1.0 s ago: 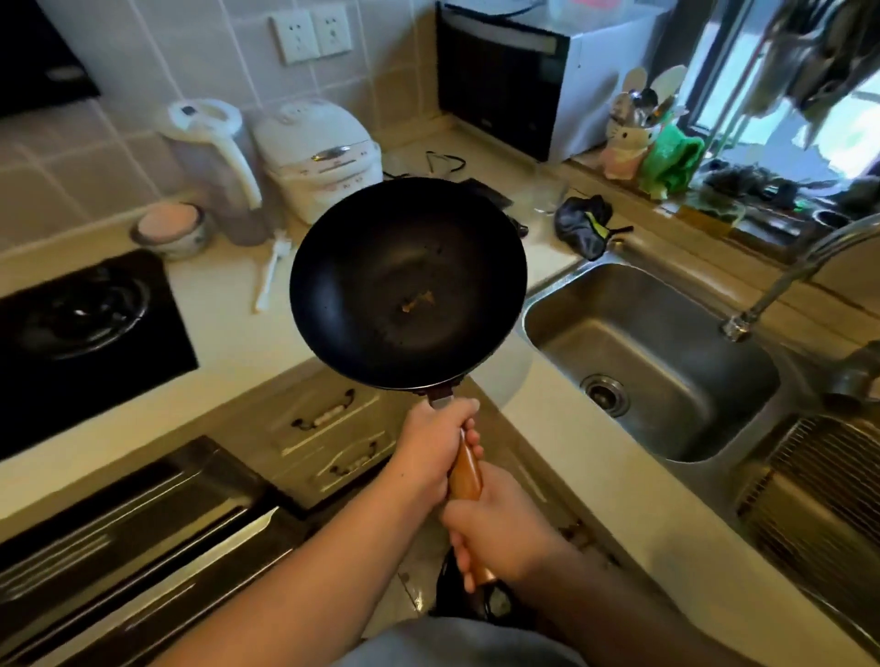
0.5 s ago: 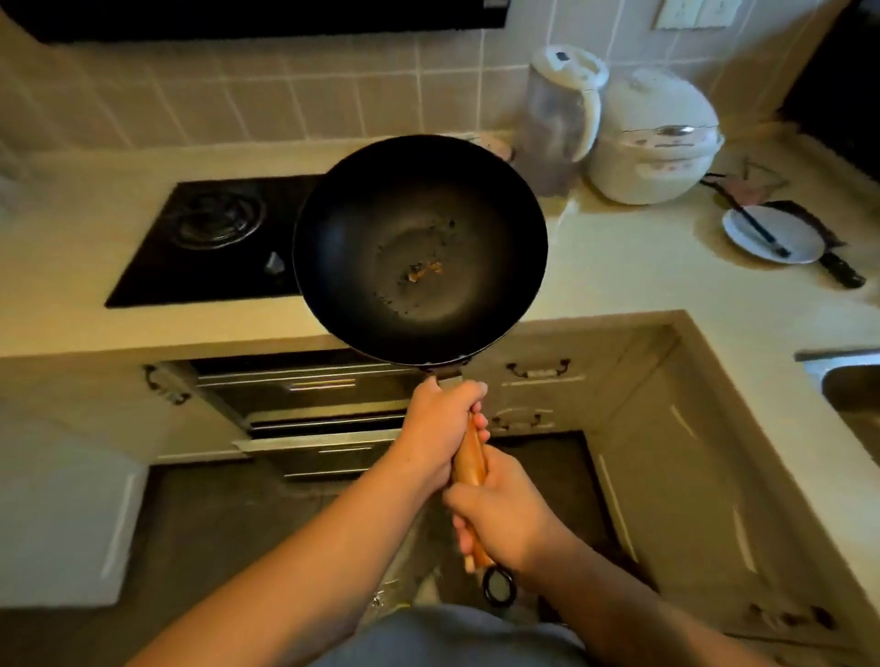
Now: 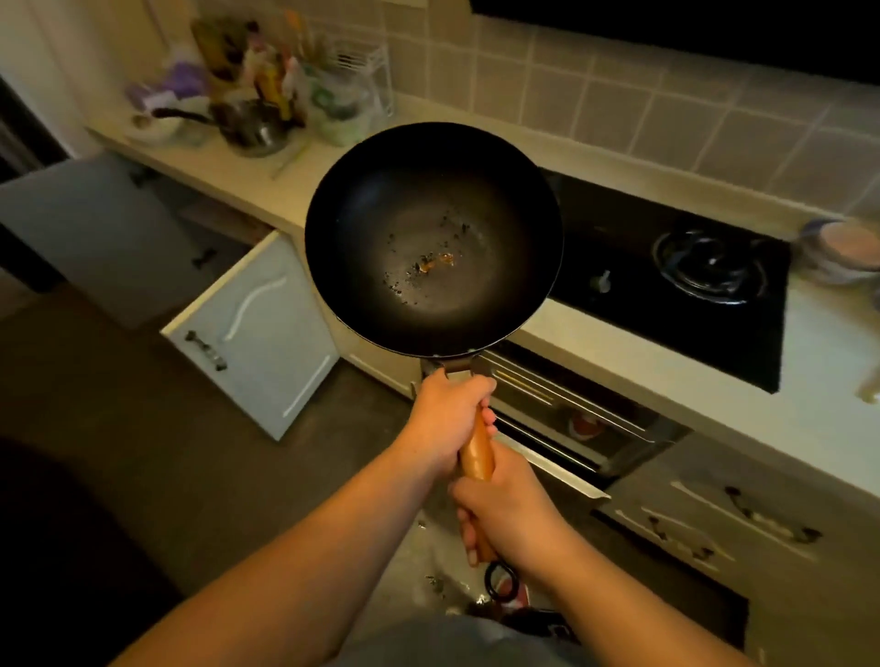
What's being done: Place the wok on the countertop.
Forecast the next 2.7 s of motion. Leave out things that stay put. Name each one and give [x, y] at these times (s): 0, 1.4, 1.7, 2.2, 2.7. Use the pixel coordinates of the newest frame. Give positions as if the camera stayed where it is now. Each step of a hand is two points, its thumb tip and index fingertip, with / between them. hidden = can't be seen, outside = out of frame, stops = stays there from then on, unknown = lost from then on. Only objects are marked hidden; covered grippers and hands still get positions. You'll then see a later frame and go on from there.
black wok with wooden handle: [435, 242] [263, 122] [284, 119] [330, 123] [361, 120]
left hand: [492, 385]/[488, 385] [290, 218]/[278, 220] [292, 205]/[284, 209] [325, 190]/[315, 190] [348, 182]/[338, 182]
right hand: [454, 494]/[444, 480] [237, 254]/[228, 251] [235, 230]/[225, 227] [271, 203]/[261, 199] [296, 189]/[290, 186]

